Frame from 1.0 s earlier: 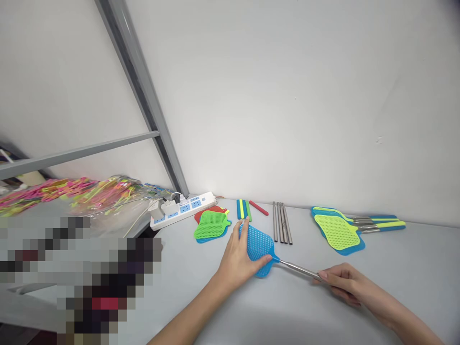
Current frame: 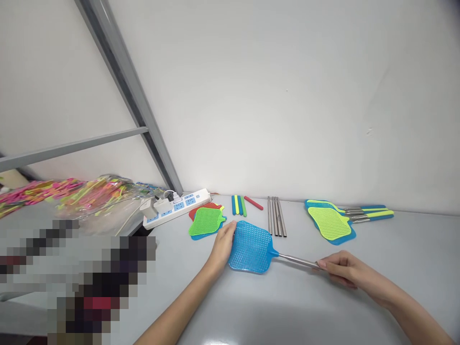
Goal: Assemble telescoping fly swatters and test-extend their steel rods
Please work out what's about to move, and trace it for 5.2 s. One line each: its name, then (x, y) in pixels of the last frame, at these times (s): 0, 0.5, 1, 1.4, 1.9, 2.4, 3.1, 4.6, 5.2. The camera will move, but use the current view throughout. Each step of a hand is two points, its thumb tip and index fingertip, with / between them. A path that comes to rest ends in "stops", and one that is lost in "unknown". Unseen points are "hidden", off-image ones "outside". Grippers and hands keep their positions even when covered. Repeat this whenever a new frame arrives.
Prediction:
blue fly swatter with telescoping steel rod: (252, 248) (253, 251) (257, 258) (250, 250) (254, 254) (256, 258) (251, 253) (345, 324) (395, 341)
blue handle grip: (234, 205) (234, 205) (234, 205) (234, 205) (234, 205) (234, 205) (234, 205) hidden (255, 217)
left hand: (239, 222)/(245, 231) (238, 223)/(250, 238) (247, 230)/(254, 249) (241, 223)/(253, 236) (245, 228)/(257, 242) (250, 231)/(259, 247) (244, 228)/(249, 226) (239, 198)/(236, 195) (256, 212)/(255, 221)

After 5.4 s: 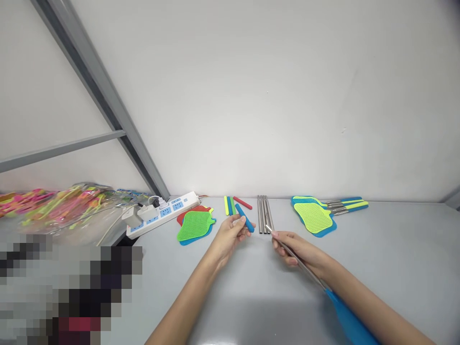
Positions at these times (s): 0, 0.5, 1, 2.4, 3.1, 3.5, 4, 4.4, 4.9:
blue fly swatter with telescoping steel rod: (352, 324) (332, 327) (338, 325) (342, 335) (341, 333) (337, 325) (319, 321) (303, 322) (300, 321)
blue handle grip: (244, 218) (241, 217) (247, 231) (242, 249) (244, 251) (252, 249) (228, 238) (244, 239) (246, 231)
left hand: (248, 217)/(248, 220) (243, 227)/(247, 221) (236, 233)/(251, 227) (233, 225)/(236, 226) (233, 228)/(237, 228) (241, 232)/(245, 231) (219, 219)/(219, 218) (236, 221)/(239, 216) (246, 227)/(239, 212)
right hand: (273, 232)/(277, 249) (267, 242)/(259, 253) (274, 244)/(265, 254) (264, 270)/(257, 289) (265, 267)/(259, 286) (267, 255)/(260, 275) (272, 286)/(267, 301) (264, 269)/(261, 281) (263, 261)/(259, 272)

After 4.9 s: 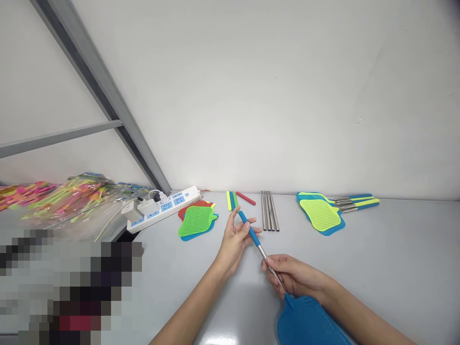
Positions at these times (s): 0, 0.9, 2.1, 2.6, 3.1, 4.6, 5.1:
blue fly swatter with telescoping steel rod: (308, 323) (293, 330) (302, 324) (301, 317) (288, 238) (293, 250) (293, 250)
blue handle grip: (249, 228) (254, 231) (262, 237) (257, 223) (223, 192) (234, 203) (232, 203)
left hand: (250, 223)/(242, 208) (250, 209)/(251, 220) (250, 215)/(259, 226) (251, 206)/(255, 211) (210, 170)/(213, 188) (228, 187)/(226, 202) (229, 187)/(228, 201)
right hand: (268, 259)/(263, 270) (266, 258)/(272, 277) (268, 250)/(276, 265) (275, 242)/(262, 257) (297, 226)/(282, 220) (291, 239)/(285, 233) (290, 240)/(286, 232)

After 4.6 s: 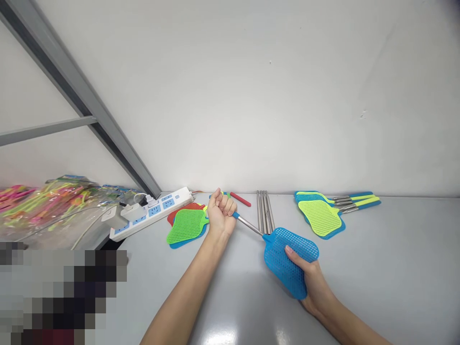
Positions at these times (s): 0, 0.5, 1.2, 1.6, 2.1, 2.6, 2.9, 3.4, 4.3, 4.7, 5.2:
blue fly swatter with telescoping steel rod: (290, 260) (290, 259) (290, 261) (288, 262) (282, 260) (220, 308) (235, 302) (244, 224) (246, 243) (243, 252) (244, 258)
blue handle grip: (226, 207) (223, 207) (222, 208) (218, 212) (215, 204) (303, 237) (313, 251) (333, 245) (347, 265) (350, 277) (350, 276)
left hand: (220, 190)/(218, 206) (221, 190)/(219, 206) (219, 190)/(217, 206) (225, 201)/(226, 217) (239, 217)/(249, 218) (277, 243)/(291, 262) (282, 248)/(300, 265) (271, 236)/(281, 236) (275, 247)/(283, 265) (281, 251)/(288, 282) (282, 255)/(286, 280)
right hand: (288, 247)/(283, 239) (288, 247)/(283, 237) (288, 247)/(284, 238) (287, 247)/(281, 239) (291, 244)/(275, 237) (312, 232)/(288, 229) (307, 234)/(301, 251) (322, 226)/(302, 231) (296, 242)/(298, 268) (290, 251)/(292, 281) (284, 253)/(288, 282)

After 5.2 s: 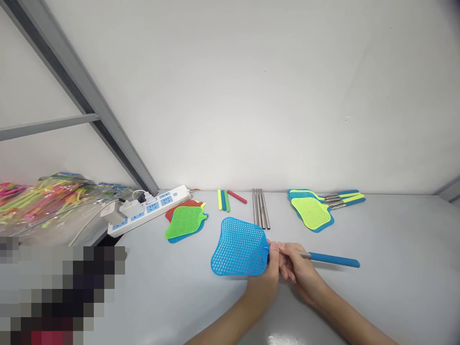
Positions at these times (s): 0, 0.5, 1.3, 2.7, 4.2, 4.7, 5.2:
blue fly swatter with telescoping steel rod: (241, 248) (241, 246) (235, 243) (217, 230) (203, 231) (195, 223) (182, 233)
blue handle grip: (334, 260) (338, 259) (341, 254) (351, 244) (340, 257) (344, 246) (333, 232)
left hand: (276, 244)/(279, 267) (277, 242)/(281, 268) (271, 239)/(268, 262) (251, 225)/(257, 241) (269, 232)/(262, 256) (261, 222)/(254, 244) (251, 223)/(246, 244)
right hand: (277, 243)/(280, 268) (278, 242)/(283, 265) (279, 239)/(285, 264) (290, 229)/(290, 252) (280, 238)/(285, 258) (286, 231)/(292, 250) (295, 224)/(297, 247)

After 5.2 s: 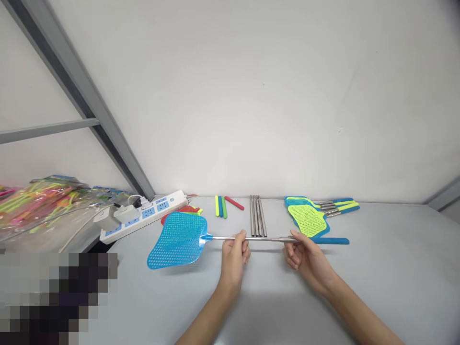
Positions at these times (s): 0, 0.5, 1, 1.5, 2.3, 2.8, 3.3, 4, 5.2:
blue fly swatter with telescoping steel rod: (179, 241) (178, 236) (168, 247) (160, 265) (165, 249) (167, 253) (163, 239) (148, 227) (110, 260)
blue handle grip: (329, 241) (330, 249) (325, 257) (321, 258) (323, 263) (332, 265) (337, 259) (345, 249) (331, 268)
left hand: (248, 230)/(243, 252) (256, 231)/(255, 254) (269, 246)/(269, 270) (274, 250)/(270, 277) (269, 248)/(261, 274) (273, 250)/(263, 273) (261, 239)/(251, 261) (240, 226)/(227, 247) (271, 247)/(268, 286)
right hand: (292, 232)/(294, 256) (288, 238)/(292, 262) (283, 243)/(282, 274) (277, 249)/(283, 280) (272, 253)/(275, 273) (272, 252)/(282, 272) (278, 246)/(291, 263) (289, 237)/(303, 252) (273, 259)/(271, 288)

